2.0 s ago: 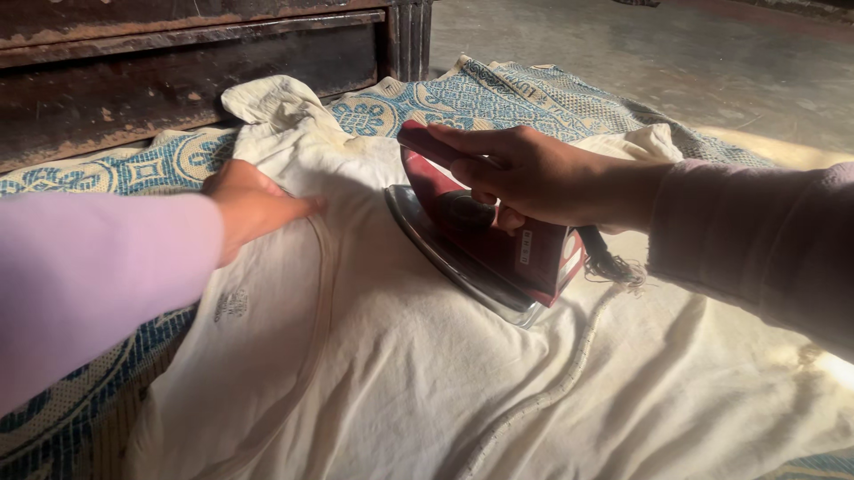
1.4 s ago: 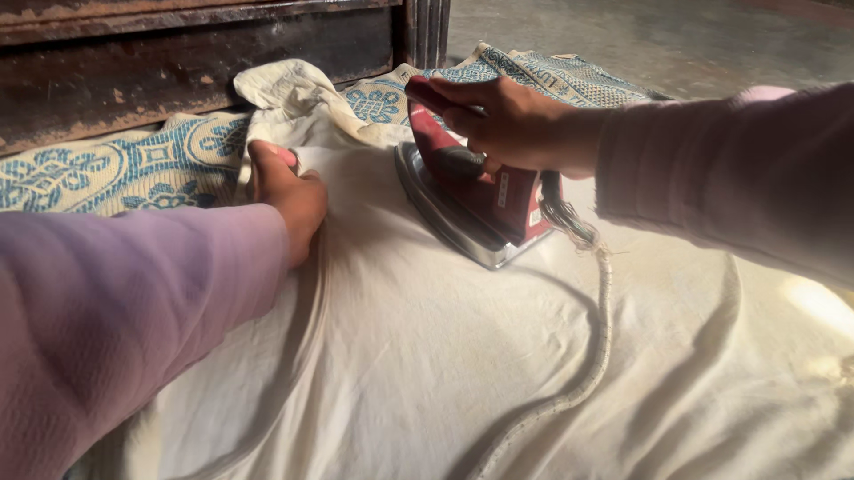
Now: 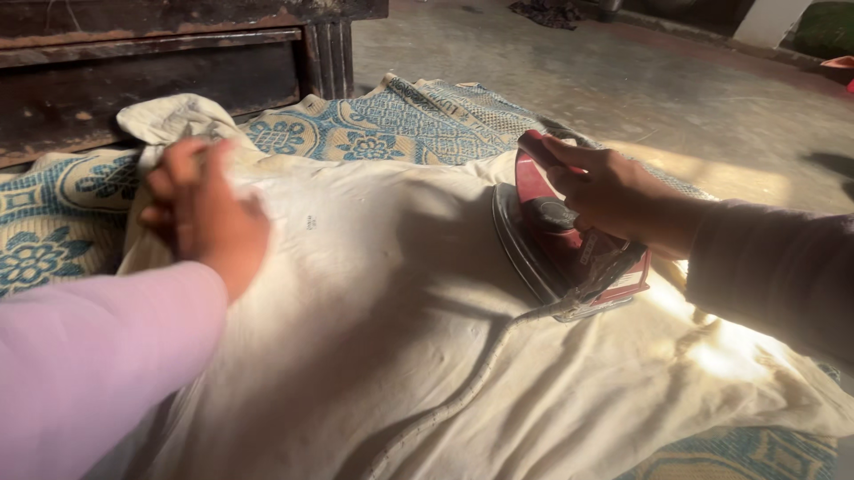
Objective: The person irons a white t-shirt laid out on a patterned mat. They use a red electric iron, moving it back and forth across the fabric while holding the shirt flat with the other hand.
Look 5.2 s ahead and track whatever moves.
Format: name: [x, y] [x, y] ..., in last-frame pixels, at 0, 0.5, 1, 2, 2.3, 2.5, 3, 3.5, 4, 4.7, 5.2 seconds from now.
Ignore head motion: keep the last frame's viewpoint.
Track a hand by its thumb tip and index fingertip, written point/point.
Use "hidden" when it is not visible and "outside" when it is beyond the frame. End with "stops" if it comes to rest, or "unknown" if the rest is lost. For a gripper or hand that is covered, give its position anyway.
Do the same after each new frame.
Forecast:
red electric iron: [567, 233] [582, 225] [622, 231] [624, 212] [664, 234] [691, 258] [677, 276] [596, 229] [566, 189] [623, 200] [651, 249]
white t-shirt: [420, 327] [425, 319] [431, 309] stops
left hand: [252, 210]/[240, 157] [222, 236]/[182, 212] [385, 245]/[390, 210] [440, 253]/[436, 215] [434, 255]/[433, 215] [434, 256]/[434, 215] [433, 254]/[433, 215] [428, 253]/[427, 217] [429, 259]/[433, 217] [433, 258]/[432, 217] [424, 271]/[420, 224]
right hand: [536, 164]/[533, 133] [552, 161]/[553, 129] [607, 170]/[602, 133] [618, 154]/[617, 123] [659, 174]/[660, 140] [684, 194]/[678, 161] [666, 216]/[654, 176] [583, 174]/[571, 137] [553, 146]/[542, 111] [619, 142]/[615, 122] [627, 173]/[619, 155]

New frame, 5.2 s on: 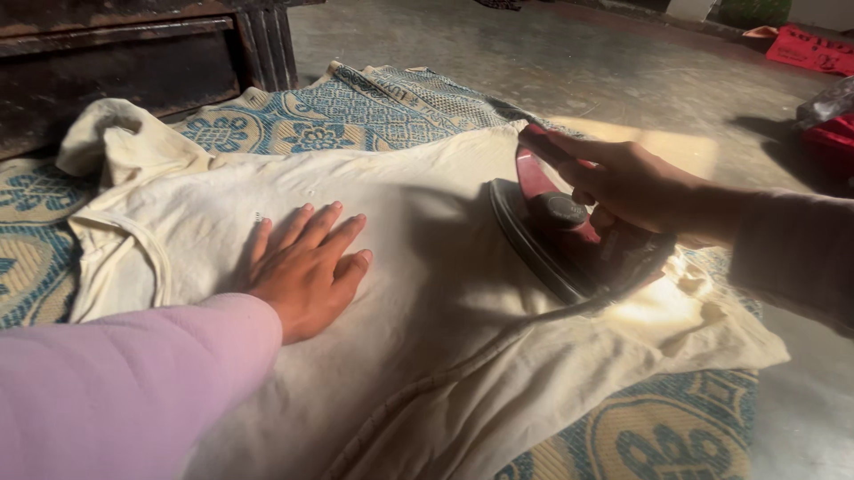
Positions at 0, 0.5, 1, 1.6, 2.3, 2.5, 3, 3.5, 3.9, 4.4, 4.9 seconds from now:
red electric iron: [576, 224] [457, 223] [380, 182] [432, 166] [488, 228] [460, 245] [325, 219] [344, 187] [424, 202] [429, 261] [313, 255]
left hand: [362, 261]/[357, 215] [353, 255]/[324, 211] [350, 254]/[297, 204] [352, 257]/[303, 207] [333, 285]/[307, 230] [327, 295]/[285, 242] [271, 284]/[234, 237] [267, 289]/[230, 234] [268, 289]/[237, 238] [263, 301]/[223, 247] [251, 304]/[195, 259]
right hand: [549, 153]/[544, 136] [446, 170]/[405, 125] [351, 134]/[333, 95] [411, 116]/[405, 87] [458, 165]/[447, 134] [416, 181]/[397, 147] [273, 167]/[246, 120] [302, 130]/[291, 92] [397, 147]/[391, 107] [405, 209]/[368, 152] [266, 199]/[235, 147]

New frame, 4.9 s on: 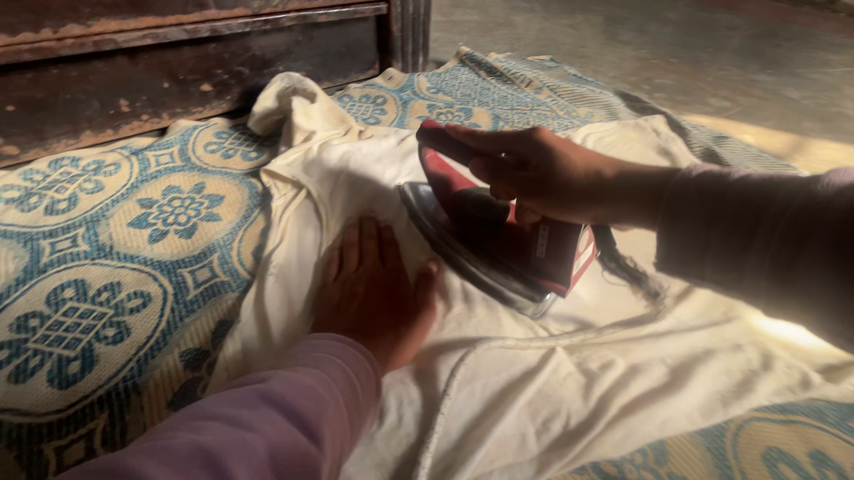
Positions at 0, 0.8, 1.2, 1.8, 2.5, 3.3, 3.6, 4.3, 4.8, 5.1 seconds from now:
red electric iron: [496, 224] [461, 170] [564, 182] [621, 240] [457, 195] [553, 182] [614, 201] [704, 216] [673, 177] [660, 165]
left hand: [429, 263]/[381, 220] [423, 270]/[371, 219] [430, 270]/[381, 223] [425, 270]/[384, 223] [410, 277]/[357, 231] [412, 279]/[360, 230] [415, 276]/[362, 230] [512, 222]/[499, 189] [515, 230]/[506, 194] [512, 231]/[503, 198]
right hand: [468, 170]/[441, 123] [432, 115]/[421, 83] [550, 125]/[545, 89] [592, 153]/[582, 138] [422, 137]/[418, 101] [536, 128]/[529, 89] [596, 138]/[589, 103] [705, 154]/[695, 117] [668, 125]/[666, 96] [657, 116]/[656, 88]

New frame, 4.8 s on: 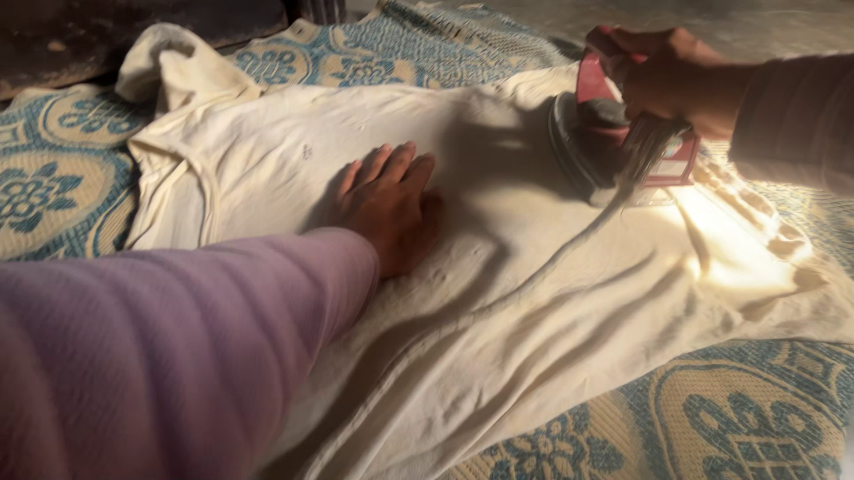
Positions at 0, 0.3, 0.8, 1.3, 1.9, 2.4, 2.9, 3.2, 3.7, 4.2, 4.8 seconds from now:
red electric iron: [617, 127] [604, 115] [602, 109] [656, 143] [761, 213] [730, 172] [680, 136] [649, 118] [627, 103] [649, 129] [685, 174]
left hand: [438, 198]/[429, 156] [432, 199]/[425, 161] [436, 197]/[424, 161] [438, 215]/[424, 169] [434, 234]/[417, 186] [435, 233]/[420, 186] [433, 229]/[414, 185] [432, 233]/[415, 186] [432, 235]/[415, 189] stops
right hand: [608, 65]/[606, 30] [598, 56]/[597, 24] [592, 48]/[592, 13] [654, 80]/[656, 38] [758, 140]/[749, 94] [723, 103]/[728, 70] [671, 79]/[675, 41] [637, 64]/[640, 28] [621, 47]/[621, 17] [639, 69]/[640, 35] [672, 108]/[675, 63]

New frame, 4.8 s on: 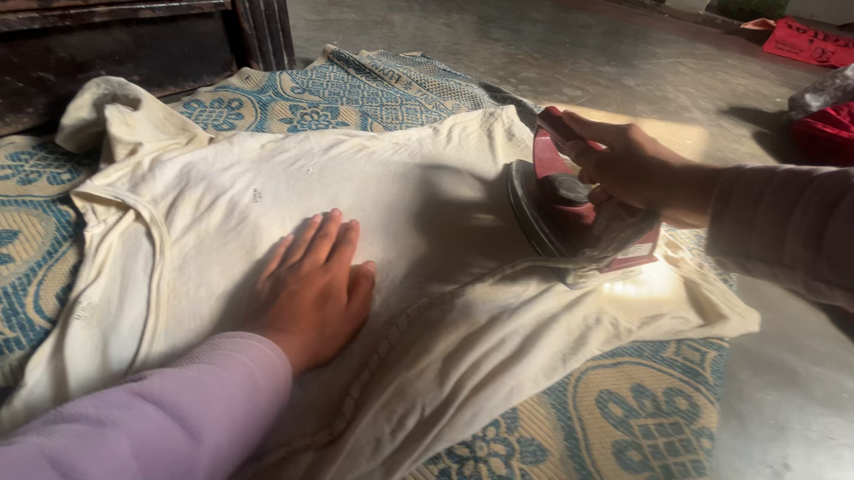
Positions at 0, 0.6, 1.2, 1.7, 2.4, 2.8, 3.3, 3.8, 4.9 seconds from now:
red electric iron: [580, 203] [542, 167] [510, 139] [507, 152] [494, 186] [475, 164] [453, 143] [440, 145] [365, 216]
left hand: [366, 267]/[349, 222] [366, 263]/[348, 222] [368, 264]/[350, 222] [372, 265]/[353, 220] [362, 270]/[347, 225] [365, 267]/[344, 223] [357, 256]/[350, 211] [275, 193]/[261, 165] [250, 249]/[224, 210]
right hand: [563, 149]/[565, 113] [536, 121]/[523, 87] [499, 98]/[493, 75] [491, 107]/[482, 81] [480, 133]/[474, 98] [457, 111]/[455, 82] [437, 92]/[426, 70] [420, 97]/[412, 71] [324, 156]/[311, 114]

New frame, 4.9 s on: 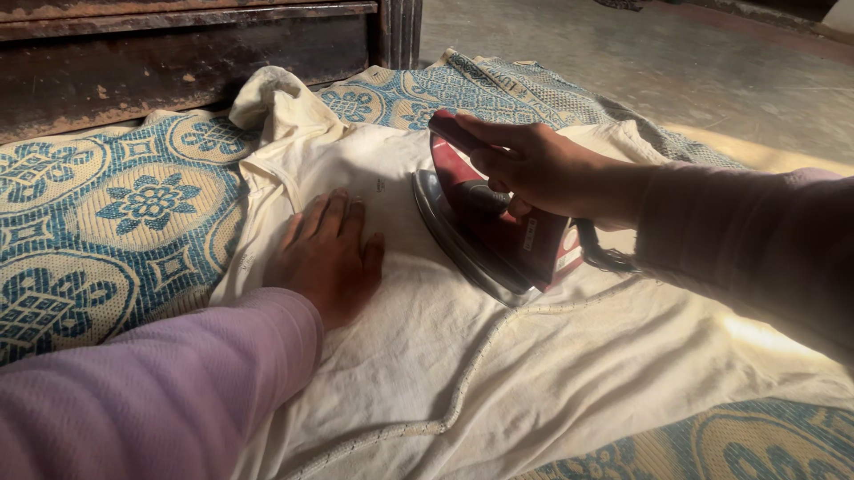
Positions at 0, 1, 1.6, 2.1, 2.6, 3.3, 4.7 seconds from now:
red electric iron: [494, 217] [470, 163] [540, 194] [539, 244] [495, 240] [421, 182] [374, 285]
left hand: [377, 236]/[356, 197] [373, 241]/[352, 200] [375, 248]/[355, 207] [373, 271]/[351, 223] [363, 269]/[327, 223] [355, 274]/[318, 225] [276, 281]/[278, 287]
right hand: [467, 155]/[456, 114] [452, 108]/[445, 76] [526, 133]/[520, 97] [499, 165]/[486, 131] [468, 180]/[450, 137] [395, 122]/[384, 89] [339, 220]/[289, 154]

